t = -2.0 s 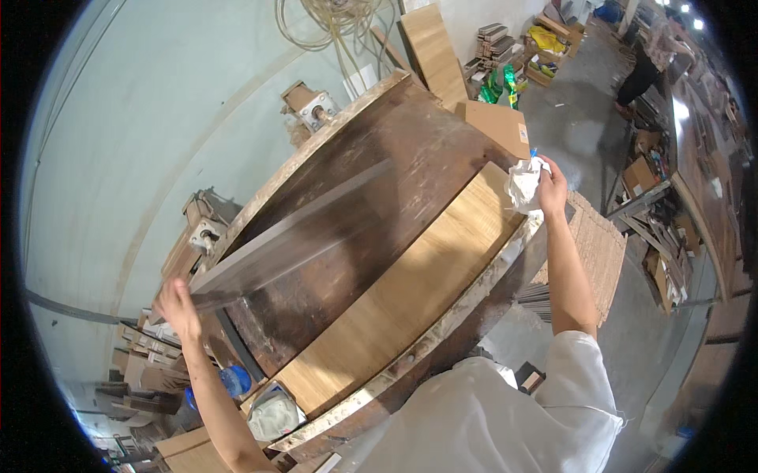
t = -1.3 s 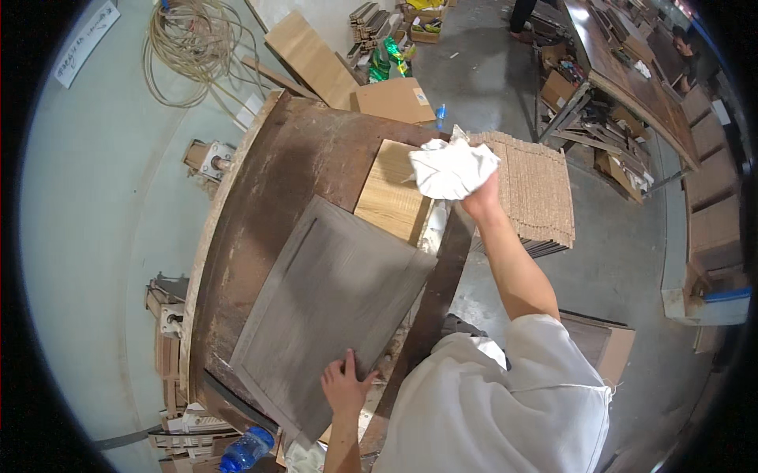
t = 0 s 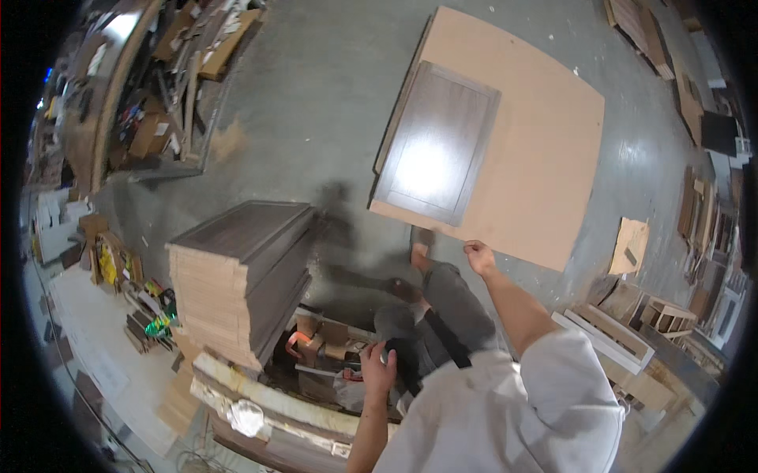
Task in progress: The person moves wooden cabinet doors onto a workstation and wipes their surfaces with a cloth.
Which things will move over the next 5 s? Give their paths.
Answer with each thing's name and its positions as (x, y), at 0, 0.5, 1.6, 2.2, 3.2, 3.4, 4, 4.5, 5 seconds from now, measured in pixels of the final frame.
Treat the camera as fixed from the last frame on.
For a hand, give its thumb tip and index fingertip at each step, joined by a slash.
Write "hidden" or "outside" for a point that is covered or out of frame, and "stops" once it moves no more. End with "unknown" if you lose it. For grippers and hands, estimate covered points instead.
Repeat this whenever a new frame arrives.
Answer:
grey wooden cabinet door: (438, 144) (436, 153) (383, 125) (407, 136) (258, 323) (276, 428) (346, 435) (342, 430) (337, 434)
left hand: (392, 348)/(383, 339) (393, 275)/(387, 271) (346, 185)/(356, 192) (366, 178)/(360, 179) outside outside outside (325, 466)/(326, 462) (262, 429)/(264, 435)
right hand: (466, 246)/(466, 243) (465, 188)/(473, 194) (414, 209)/(413, 206) (464, 177)/(464, 191) (344, 218)/(321, 218) (318, 361)/(312, 352) (373, 440)/(385, 428) (334, 415)/(344, 394) (304, 418)/(316, 402)

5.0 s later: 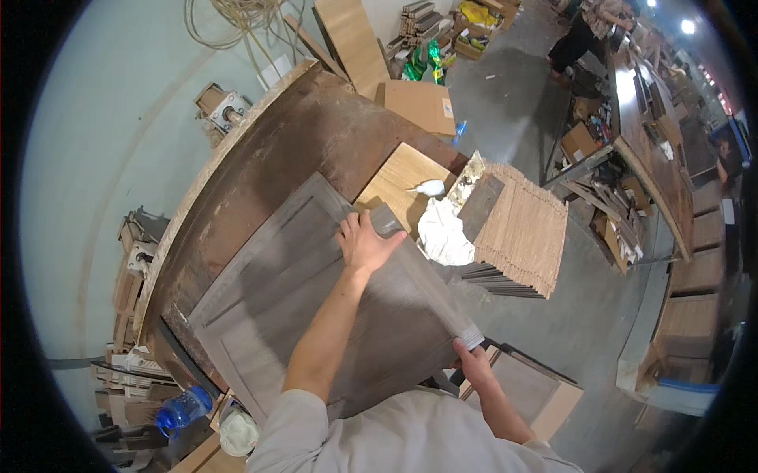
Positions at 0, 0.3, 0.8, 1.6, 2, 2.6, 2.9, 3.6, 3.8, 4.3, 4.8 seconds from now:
grey wooden cabinet door: (355, 325) (347, 324) (332, 322) stops
white cloth: (444, 232) (444, 232) (434, 235) (394, 227) (431, 217) (478, 448) (438, 464) (467, 458) (466, 450) (520, 424) (528, 420)
left hand: (400, 234)/(367, 211) (398, 242)/(367, 214) (399, 247)/(363, 210) (396, 249)/(367, 210) (404, 248)/(372, 207) (385, 209)/(363, 207) (415, 215)/(410, 201) (494, 396)/(499, 391) (506, 379)/(513, 372) (518, 374)/(533, 360) (517, 375)/(532, 361)
right hand: (456, 339)/(451, 342) (455, 357)/(452, 365) (437, 227)/(442, 211) (390, 223)/(411, 216) (433, 209)/(446, 211) (478, 441)/(479, 444) (449, 461)/(450, 466) (475, 459)/(469, 460) (474, 452)/(469, 452) (524, 424)/(526, 429) (527, 414)/(528, 420)

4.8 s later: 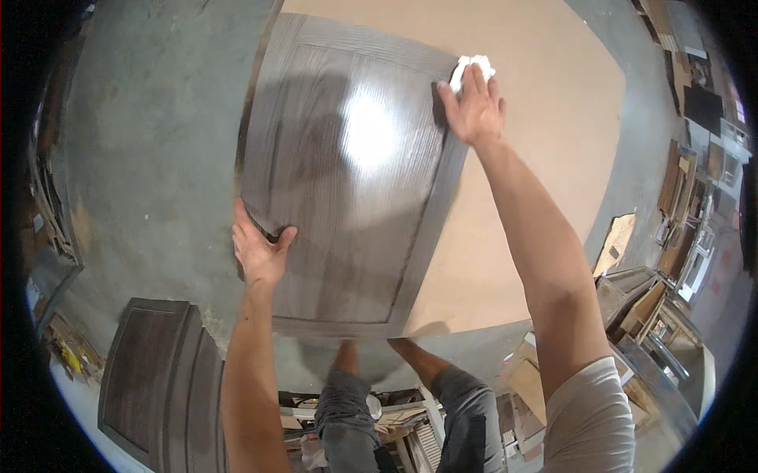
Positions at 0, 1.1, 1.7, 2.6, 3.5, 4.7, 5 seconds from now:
white cloth: (473, 71) (526, 385) outside hidden outside stops
left hand: (295, 228)/(236, 200) (358, 457)/(345, 445) outside outside outside outside outside
right hand: (444, 87)/(471, 65) (521, 382)/(522, 366) outside unknown

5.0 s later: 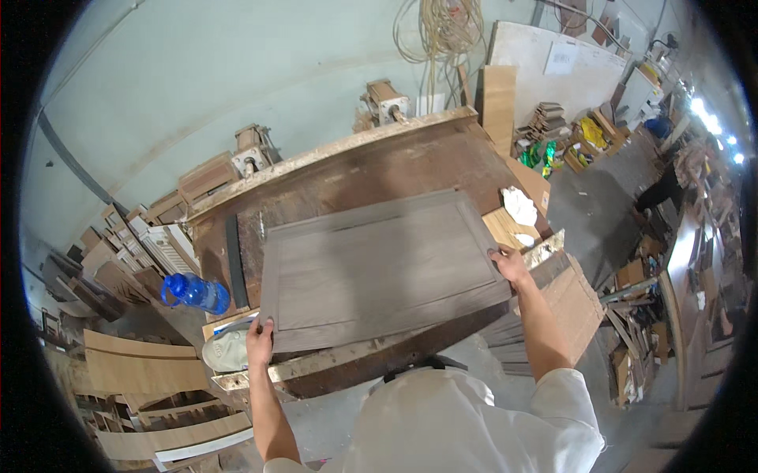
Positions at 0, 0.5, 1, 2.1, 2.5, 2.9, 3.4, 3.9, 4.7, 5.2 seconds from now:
grey wooden cabinet door: (381, 279) (379, 265) (375, 270) (528, 154) (660, 228) (613, 408) (519, 467) (469, 468) stops
left hand: (269, 320)/(265, 313) (289, 307)/(268, 294) (282, 308)/(262, 301) (308, 259)/(333, 246) (433, 320)/(481, 313) (508, 362)/(506, 375) (545, 444)/(533, 437) (509, 452)/(504, 444) (488, 437)/(487, 425) (470, 424)/(461, 418)
right hand: (491, 253)/(499, 247) (477, 255)/(491, 241) (472, 262)/(489, 248) (707, 336)/(720, 290) (595, 419)/(606, 392) outside outside outside (428, 456)/(422, 453) outside/(450, 472)

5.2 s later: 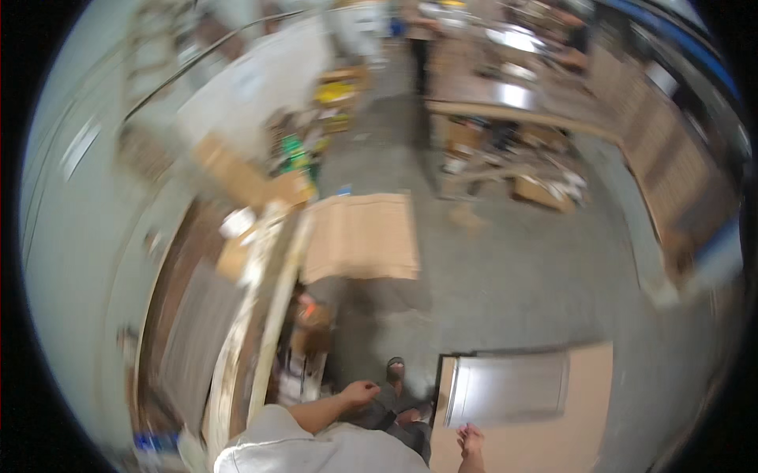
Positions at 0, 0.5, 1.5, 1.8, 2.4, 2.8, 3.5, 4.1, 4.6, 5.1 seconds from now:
grey wooden cabinet door: (195, 343) (195, 343) (143, 316) (143, 314) (144, 317) (140, 312) (141, 318) (143, 324) (145, 320) (69, 304)
left hand: (379, 388)/(376, 388) (217, 383)/(216, 380) (179, 401)/(176, 408) (182, 391)/(174, 396) (175, 385)/(167, 388) (171, 387)/(167, 390) (173, 387)/(168, 391) (171, 384)/(166, 388) (179, 390)/(175, 401) (85, 365)/(91, 352)
right hand: (469, 425)/(466, 423) (395, 326)/(399, 328) (206, 271)/(209, 260) (206, 274)/(203, 265) (202, 271)/(199, 260) (197, 271)/(195, 261) (198, 270)/(196, 261) (200, 268)/(199, 258) (215, 302)/(210, 284) (161, 331)/(147, 314)

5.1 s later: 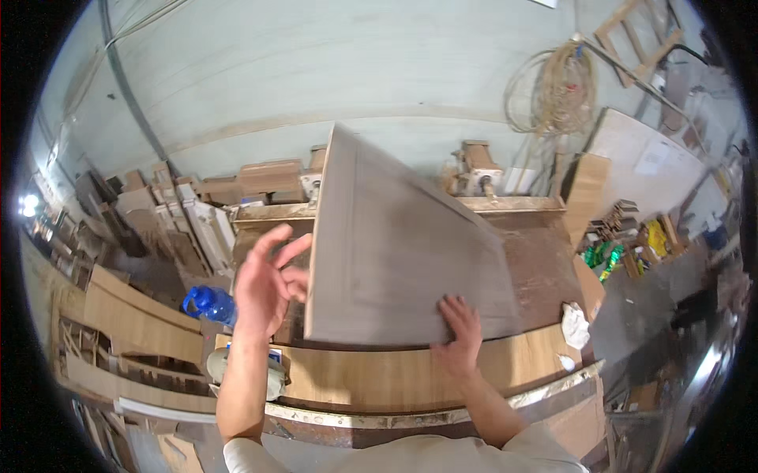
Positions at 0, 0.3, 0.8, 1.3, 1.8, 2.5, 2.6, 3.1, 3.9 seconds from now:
grey wooden cabinet door: (409, 254) (549, 204) (489, 296) (421, 291) (415, 285) stops
left hand: (249, 247)/(290, 232) (432, 352)/(426, 314) (393, 333)/(396, 311) (349, 356)/(350, 340) (327, 320)/(319, 301) (322, 308)/(309, 293) stops
right hand: (429, 337)/(442, 300) (531, 276)/(535, 262) (511, 334)/(515, 326) (452, 348)/(447, 352) (499, 294)/(506, 281) (496, 286)/(507, 274) stops

